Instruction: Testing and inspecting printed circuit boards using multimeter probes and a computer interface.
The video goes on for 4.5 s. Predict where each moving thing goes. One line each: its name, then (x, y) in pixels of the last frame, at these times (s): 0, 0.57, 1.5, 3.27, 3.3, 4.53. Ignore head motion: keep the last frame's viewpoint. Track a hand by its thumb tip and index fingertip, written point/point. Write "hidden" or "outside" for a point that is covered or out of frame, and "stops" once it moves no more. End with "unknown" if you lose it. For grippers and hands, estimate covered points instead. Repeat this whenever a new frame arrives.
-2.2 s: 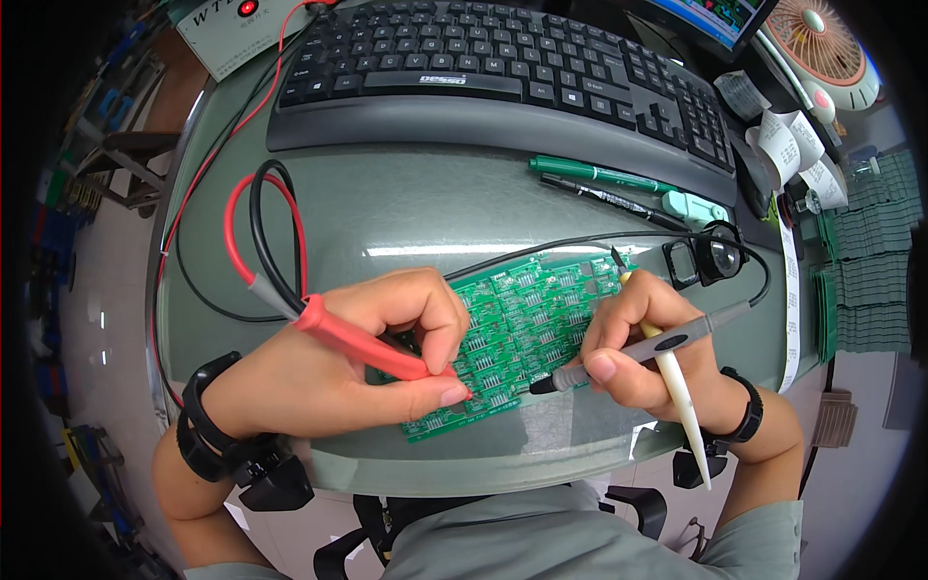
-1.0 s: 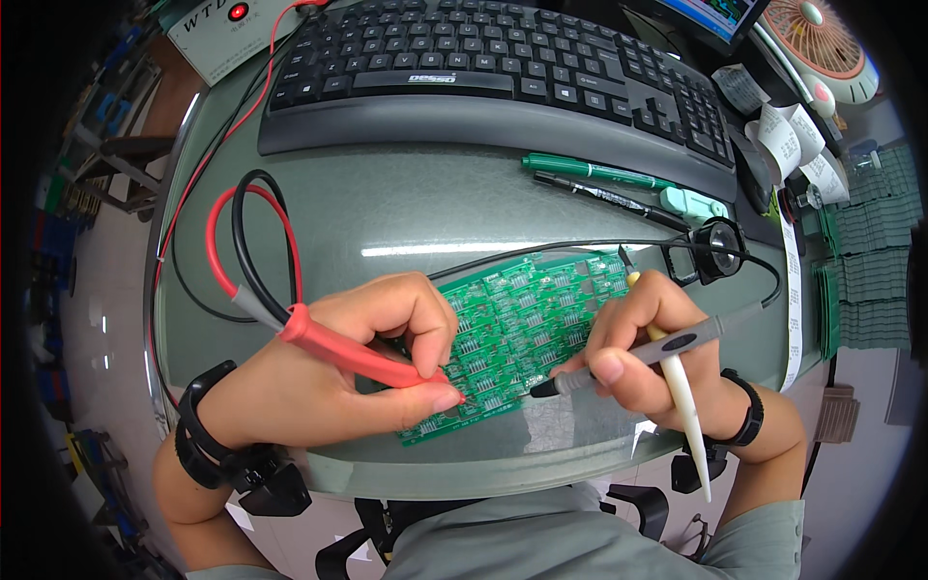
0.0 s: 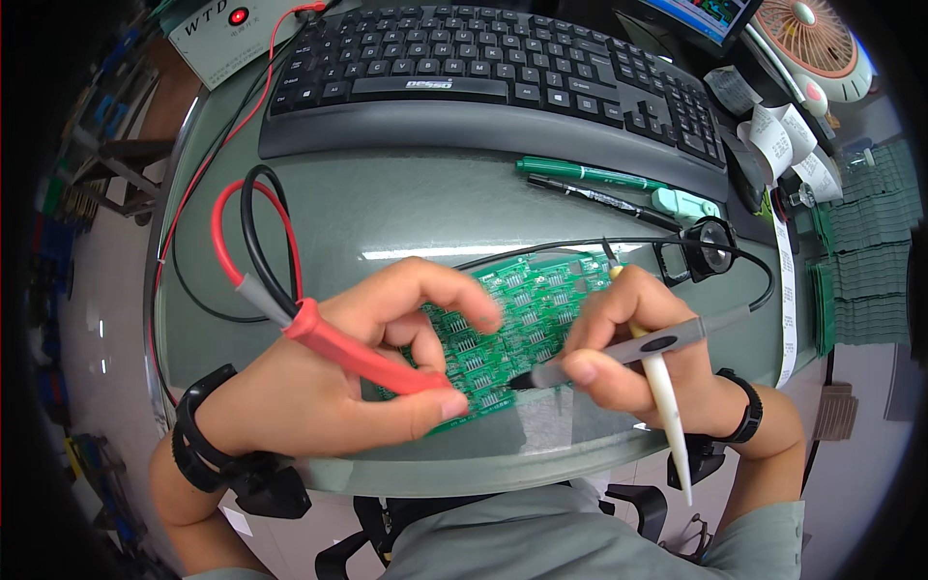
red multimeter probe: (360, 357) (337, 355) hidden (329, 325) (326, 328) (363, 343)
gray multimeter probe: (635, 348) (367, 284) hidden (578, 287) (601, 318) (627, 337)
white-handled craft knife: (657, 374) (631, 448) (629, 445) (682, 363) (689, 369) (659, 368)
left hand: (467, 405)/(455, 353) (411, 374)/(427, 426) unknown
right hand: (563, 376)/(587, 352) (551, 431)/(545, 408) (531, 420)/(559, 411) (529, 329)/(543, 306) (555, 329)/(578, 307) (567, 358)/(599, 339)

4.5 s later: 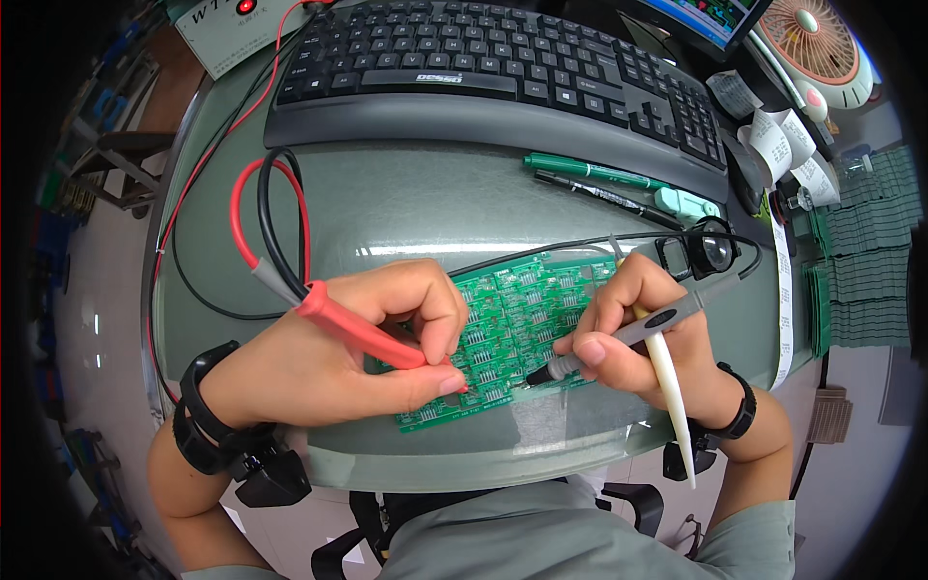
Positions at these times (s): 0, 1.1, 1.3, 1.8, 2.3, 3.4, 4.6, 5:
red multimeter probe: (370, 336) (362, 354) (362, 359) (376, 353) (305, 302) (296, 316) (367, 367) (371, 374)
gray multimeter probe: (631, 332) (637, 342) (639, 343) (583, 320) (282, 188) (291, 238) (370, 358) (373, 365)
white-handled craft knife: (661, 362) (658, 369) (657, 369) (632, 379) (763, 302) (612, 379) (574, 326) (574, 326)
black folding magnifier: (700, 251) (700, 251) (700, 251) (700, 251) (690, 249) (516, 401) (507, 369) (514, 368)
left hand: (451, 393)/(421, 362) (450, 401)/(419, 370) (451, 402)/(421, 372) (475, 396)/(493, 328) (367, 230)/(357, 300) (358, 324)/(425, 403) (351, 305)/(390, 402) (374, 333)/(397, 408)
right hand: (572, 352)/(603, 335) (567, 360)/(600, 344) (567, 364)/(599, 346) (525, 397)/(525, 280) (737, 256)/(744, 237) (560, 380)/(578, 357) (555, 376)/(557, 335) (550, 377)/(554, 334)

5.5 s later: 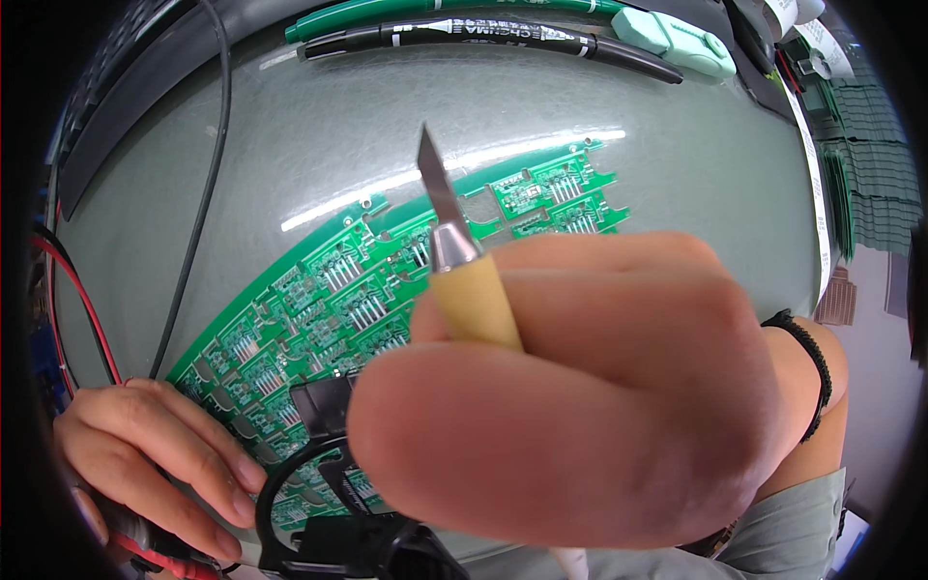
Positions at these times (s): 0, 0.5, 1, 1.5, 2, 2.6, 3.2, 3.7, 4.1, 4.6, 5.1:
red multimeter probe: (149, 554) (151, 555) (155, 555) (158, 555) (119, 532) hidden (190, 567) (167, 447) (177, 451) (188, 467) (191, 463)
gray multimeter probe: (149, 536) (151, 537) (155, 537) (158, 537) (122, 512) hidden hidden (672, 363) (638, 409) (645, 420) (648, 431)
white-handled craft knife: (483, 319) (473, 338) (460, 351) (483, 364) (471, 346) (812, 253) outside (698, 459) (663, 480) (659, 486) (659, 492)
black folding magnifier: (342, 500) (332, 505) (322, 503) (338, 502) (343, 494) (743, 155) (764, 139) stops
right hand: (466, 418)/(430, 371) (456, 397)/(411, 365) (477, 421)/(444, 400) (480, 423)/(447, 403) (457, 446)/(415, 429) (779, 176)/(791, 182) unknown

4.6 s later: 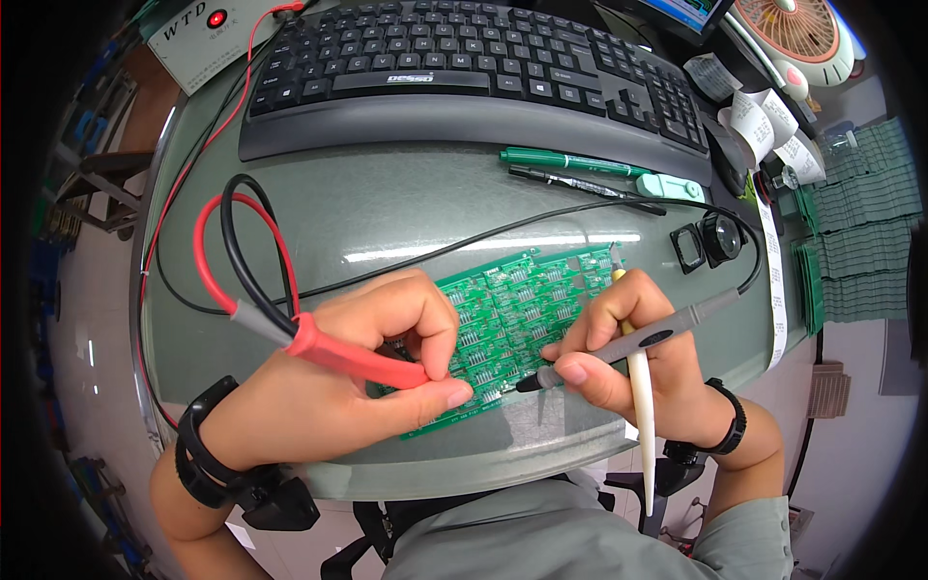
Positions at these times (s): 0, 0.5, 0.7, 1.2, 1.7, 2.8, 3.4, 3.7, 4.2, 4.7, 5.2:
red multimeter probe: (360, 361) (366, 357) (373, 371) (386, 350) (385, 352) (385, 358) (401, 342) (380, 327) (391, 355) (378, 365) (374, 366)
gray multimeter probe: (631, 344) (632, 347) (606, 330) (389, 257) (384, 255) (389, 256) (408, 278) (393, 289) (628, 333) (638, 363) (635, 368)
white-handled craft knife: (641, 380) (641, 382) (618, 384) (619, 454) (610, 454) (612, 457) (644, 430) (526, 373) (667, 381) (654, 393) (650, 393)
left hand: (457, 404)/(422, 375) (455, 399)/(433, 370) (473, 404)/(479, 340) (468, 395)/(442, 361) (464, 399)/(444, 364) (466, 403)/(446, 370) (477, 384)/(456, 362) (475, 393)/(469, 356) (467, 387)/(427, 361) (457, 402)/(417, 370) (456, 400)/(419, 373)
right hand: (557, 374)/(588, 342) (553, 375)/(587, 351) (521, 386)/(539, 321) (540, 435)/(541, 413) (536, 429)/(549, 419) (538, 429)/(552, 423) (549, 406)/(529, 361) (423, 364)/(399, 296) (564, 371)/(581, 356) (561, 395)/(593, 366) (554, 396)/(592, 370)

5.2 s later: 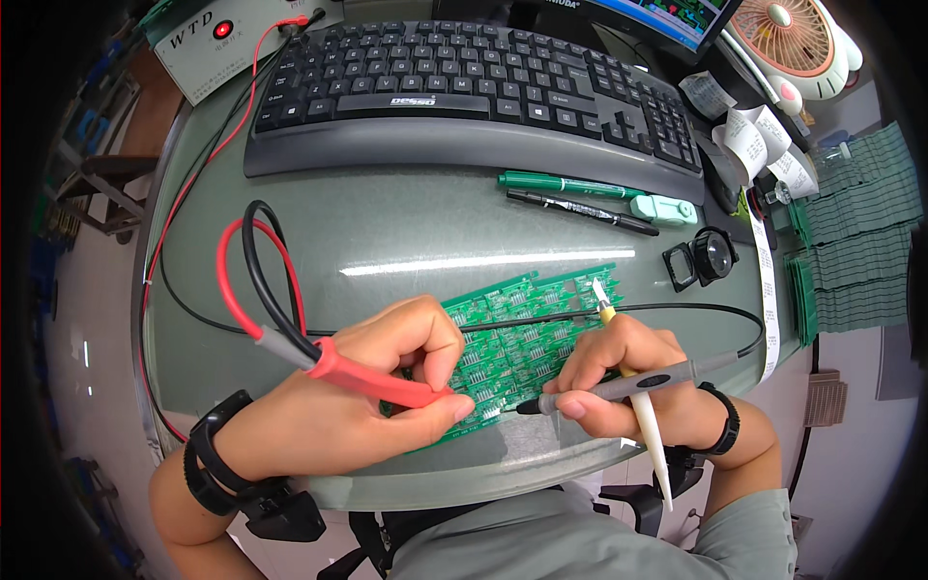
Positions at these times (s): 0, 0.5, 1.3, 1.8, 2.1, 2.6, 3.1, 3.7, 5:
red multimeter probe: (377, 383) (374, 386) (371, 389) (386, 396) (336, 344) (369, 387) (372, 389) (377, 387) (390, 384)
gray multimeter probe: (628, 386) (630, 388) (636, 378) (627, 371) (341, 265) (404, 310) (413, 311) (422, 307) (437, 309)
white-handled craft knife: (642, 409) (643, 413) (649, 401) (647, 408) (663, 441) (613, 460) (612, 467) (609, 464) (604, 470)
left hand: (455, 416)/(420, 391) (457, 418)/(422, 393) (455, 416)/(420, 391) (482, 431)/(496, 335) (438, 387)/(448, 419) (432, 417)/(443, 432) (435, 423)/(443, 428) (436, 426)/(441, 426) (437, 412)/(460, 433)
right hand: (550, 412)/(587, 387) (550, 414)/(582, 391) (560, 403)/(590, 383) (543, 416)/(568, 367) (563, 451)/(530, 386) (541, 439)/(549, 423) (535, 440)/(546, 430) stops

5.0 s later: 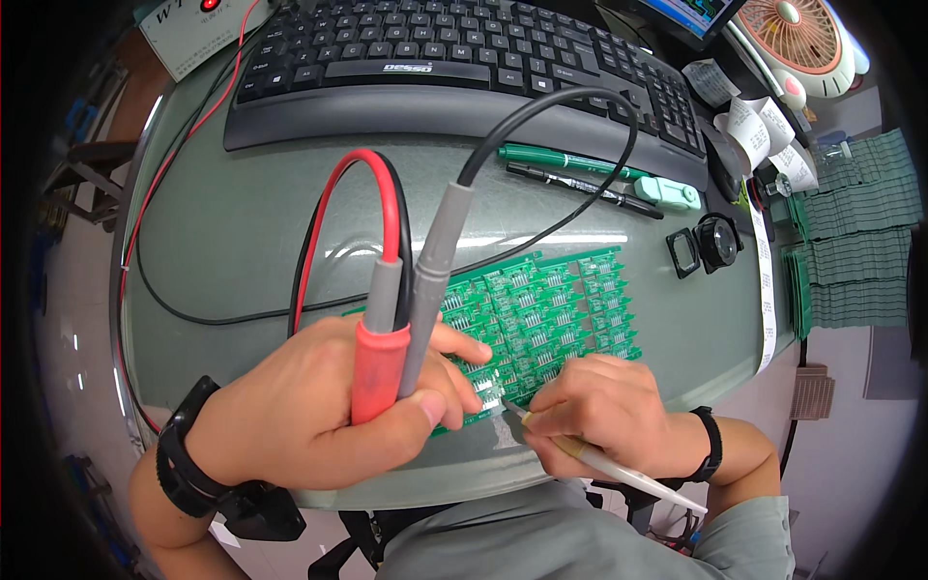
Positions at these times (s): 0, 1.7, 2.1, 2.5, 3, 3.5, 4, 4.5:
red multimeter probe: (377, 374) hidden (378, 376) (376, 371) (372, 370) (374, 372) (397, 411) (347, 350)
gray multimeter probe: (429, 290) hidden (432, 296) (426, 291) (423, 289) (427, 290) (454, 340) (635, 312)
white-handled craft knife: (606, 464) (611, 458) (605, 473) (608, 467) (609, 462) (603, 479) (650, 453) (681, 357)
right hand: (532, 428)/(543, 426) (535, 424)/(552, 420) (532, 430)/(546, 425) (535, 422)/(546, 422) (532, 422)/(550, 420) (531, 421)/(543, 421) (492, 443)/(479, 384) (578, 328)/(606, 324)

